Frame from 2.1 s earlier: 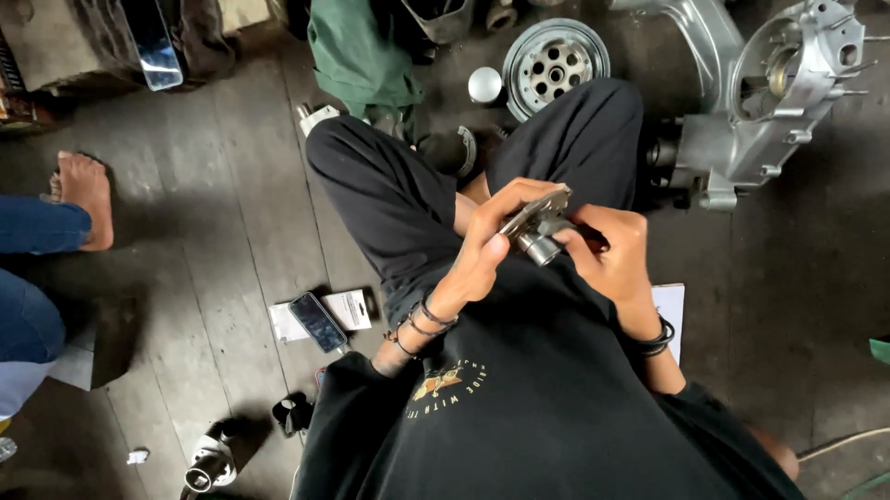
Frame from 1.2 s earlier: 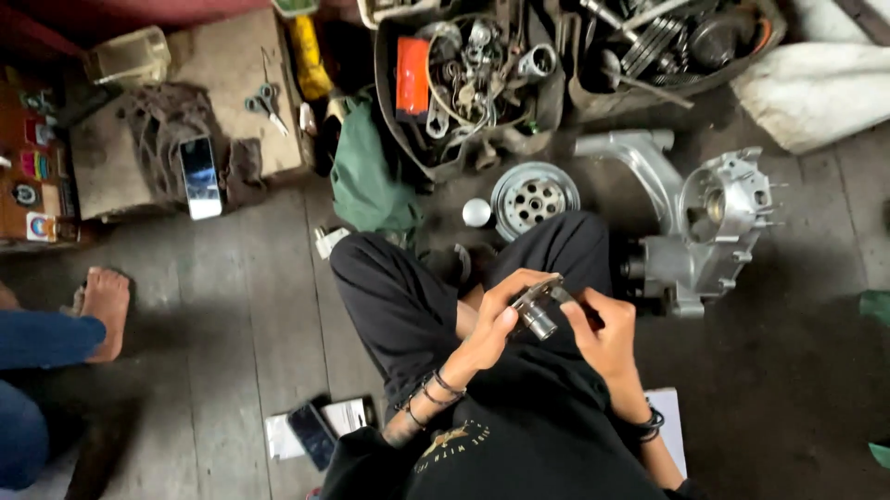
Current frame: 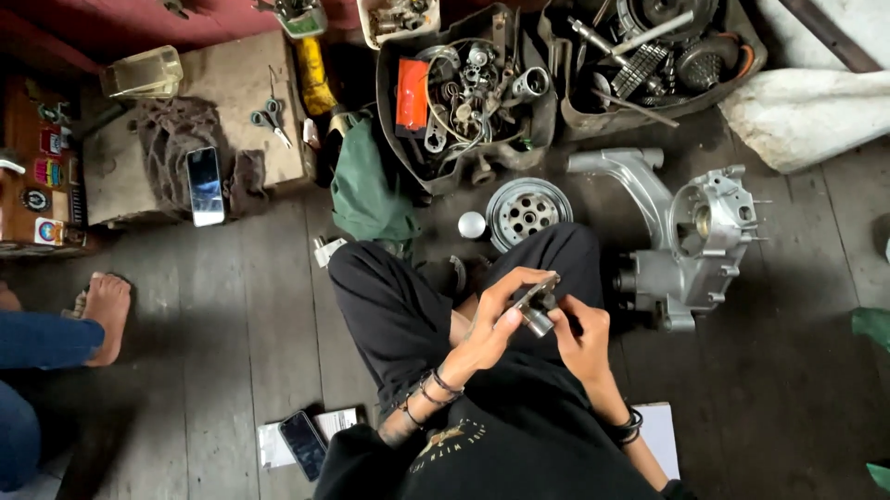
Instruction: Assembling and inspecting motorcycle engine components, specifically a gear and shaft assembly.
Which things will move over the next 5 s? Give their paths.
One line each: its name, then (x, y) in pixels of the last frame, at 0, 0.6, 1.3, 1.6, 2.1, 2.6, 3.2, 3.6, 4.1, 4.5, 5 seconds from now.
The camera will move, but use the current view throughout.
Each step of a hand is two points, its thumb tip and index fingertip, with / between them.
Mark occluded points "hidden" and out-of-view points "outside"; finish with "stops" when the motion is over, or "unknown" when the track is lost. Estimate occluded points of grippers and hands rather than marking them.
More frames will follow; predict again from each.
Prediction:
perforated metal disc with shaft: (535, 300) (534, 305) (532, 318) (531, 330) (536, 350) (533, 341) (534, 307) (541, 314) (537, 325) stops
small dark cleaning brush: (559, 310) (574, 295) (568, 316) (569, 322) (571, 338) (565, 327) (589, 291) (588, 286) (577, 308) (572, 303) (560, 317)
left hand: (513, 309)/(554, 279) (511, 323)/(550, 284) (509, 335)/(550, 291) (515, 346)/(549, 305) (542, 374)/(557, 316) (544, 371)/(552, 310) (549, 342)/(550, 281) (559, 347)/(554, 276) (556, 359)/(547, 284) (548, 360)/(548, 290) (543, 356)/(548, 287)
right hand: (550, 305)/(562, 332) (563, 299)/(575, 324) (555, 316)/(563, 330) (558, 327)/(559, 316) (560, 349)/(557, 335) (547, 341)/(552, 319) (572, 313)/(577, 288) (565, 305)/(578, 278) (559, 341)/(570, 304) (554, 328)/(574, 299) (539, 354)/(556, 317)

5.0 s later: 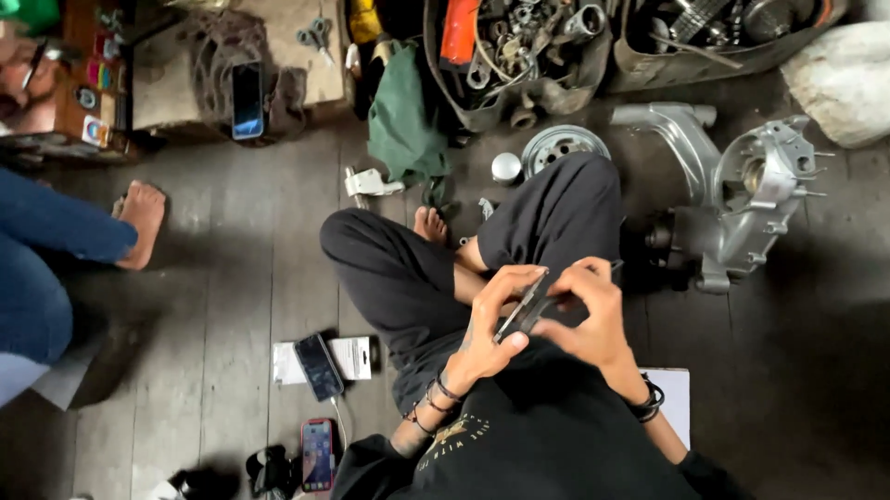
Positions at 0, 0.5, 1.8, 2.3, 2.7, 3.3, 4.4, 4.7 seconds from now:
perforated metal disc with shaft: (523, 307) (497, 302) (523, 230) (546, 221) (564, 219) (625, 216) (658, 216) (652, 213)
small dark cleaning brush: (553, 299) (550, 272) (589, 252) (573, 245) (595, 242) (648, 235) (673, 236) (664, 237)
left hand: (526, 337)/(544, 268) (499, 342)/(518, 264) (505, 217)/(549, 204) (520, 214)/(544, 183) (535, 214)/(571, 187) (587, 211)/(632, 185) (634, 215)/(669, 183) (628, 209)/(662, 183)
right hand: (526, 333)/(550, 298) (530, 296)/(550, 269) (592, 262)/(590, 260) (568, 252)/(575, 257) (585, 248)/(587, 246) (641, 260)/(655, 229) (666, 257)/(688, 224) (657, 256)/(674, 224)

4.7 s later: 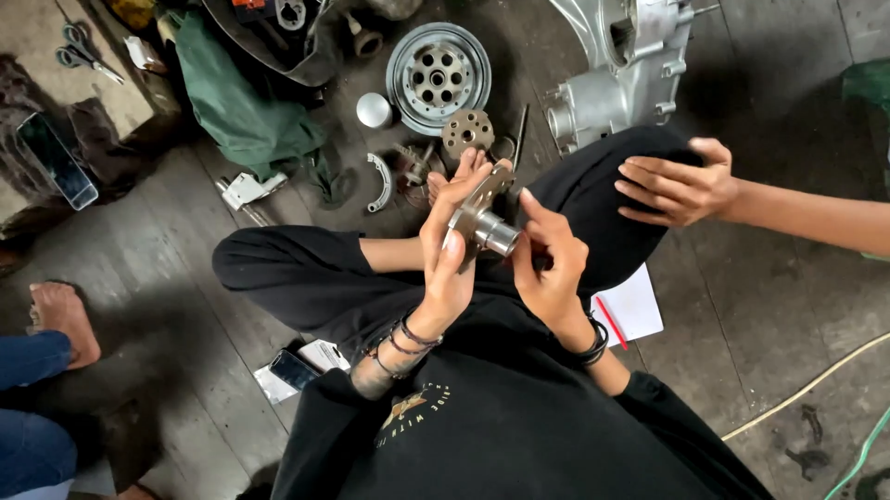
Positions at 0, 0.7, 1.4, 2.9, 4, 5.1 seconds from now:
perforated metal disc with shaft: (481, 217) (468, 213) (457, 232) (401, 244) (395, 252) (433, 232)
small dark cleaning brush: (520, 211) (504, 216) (501, 209) (465, 250) (437, 214) hidden
left hand: (447, 233)/(487, 167) (436, 229)/(476, 157) (416, 254)/(456, 187) (362, 272)/(391, 192) (350, 275)/(389, 196) (398, 253)/(422, 188)
right hand: (521, 232)/(524, 195) (501, 241)/(503, 207) (505, 224)/(509, 184) (453, 251)/(447, 223) (450, 231)/(439, 204) (474, 245)/(470, 211)

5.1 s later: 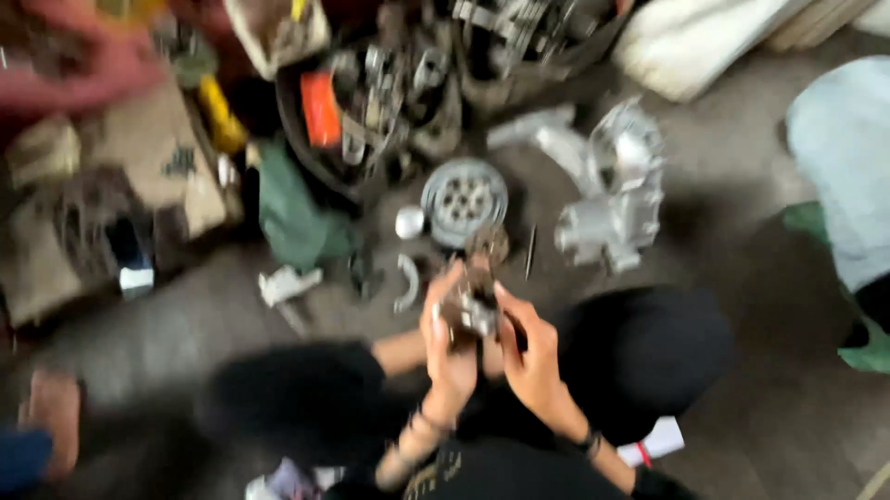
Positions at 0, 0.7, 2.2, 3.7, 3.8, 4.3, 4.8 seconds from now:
perforated metal disc with shaft: (470, 306) (464, 320) (690, 232) (507, 216) (508, 212) (468, 230) (474, 233)
small dark cleaning brush: hidden hidden (677, 318) (611, 196) (585, 202) (537, 187) (536, 188)
curved silver metal bracket: (410, 283) (410, 283) (409, 279) (379, 251) stops
left hand: (441, 322)/(460, 272) (439, 332)/(457, 283) (425, 286)/(413, 288) (468, 219)/(513, 154) (468, 220)/(508, 151) (451, 277)/(481, 187) (464, 293)/(486, 186)
right hand: (500, 324)/(498, 293) (494, 343)/(493, 304) (723, 242)/(712, 228) (632, 202)/(580, 198) (604, 215)/(600, 224) (498, 216)/(530, 198) (493, 212)/(528, 196)

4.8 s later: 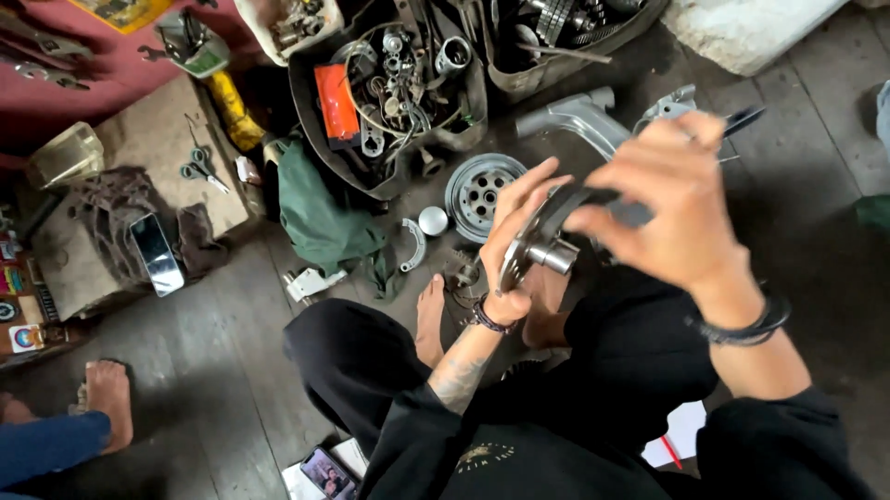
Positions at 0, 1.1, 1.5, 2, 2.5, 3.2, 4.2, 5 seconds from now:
perforated metal disc with shaft: (538, 242) (518, 260) (507, 269) (507, 266) (479, 251) (485, 251) (460, 260) (464, 244)
small dark cleaning brush: (605, 193) (566, 233) (565, 220) (568, 214) (528, 230) (537, 211) (507, 242) (507, 232)
left hand: (525, 306)/(552, 190) (531, 332)/(539, 199) (510, 343)/(530, 197) (463, 322)/(526, 210) (425, 279)/(481, 195) (438, 298)/(485, 215) (405, 305)/(443, 219) (409, 288)/(448, 205)
right hand: (556, 218)/(593, 200) (524, 263)/(561, 233) (519, 260)/(563, 217) (526, 250)/(572, 212) (528, 232)/(533, 221) (543, 213)/(553, 213) (514, 248)/(520, 248) (518, 240)/(525, 239)

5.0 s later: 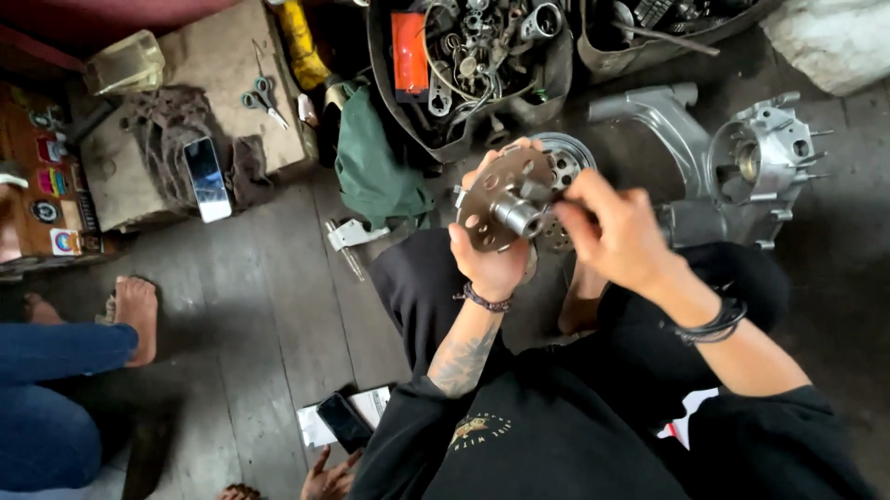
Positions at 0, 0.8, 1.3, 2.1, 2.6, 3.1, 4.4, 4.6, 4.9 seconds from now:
perforated metal disc with shaft: (506, 200) (508, 200) (510, 204) (498, 174) (535, 163) (545, 176) (552, 170) stops
small dark cleaning brush: (549, 197) (547, 200) (547, 206) (621, 133) (782, 149) (789, 201) (792, 187) (777, 175) (771, 148)
left hand: (445, 235)/(496, 158) (483, 245)/(494, 172) (481, 246)/(489, 162) (466, 183)/(475, 126) (560, 168)/(526, 135) (558, 197)/(556, 155) (540, 182)/(525, 166) (528, 229)/(517, 214) (527, 247)/(500, 220)
right hand: (559, 207)/(566, 207) (554, 213)/(565, 208) (554, 215)/(564, 211) (624, 156)/(628, 153) (775, 168)/(784, 160) (796, 202)/(801, 196) (800, 194)/(800, 183) (787, 188)/(793, 168) (780, 170)/(800, 150)

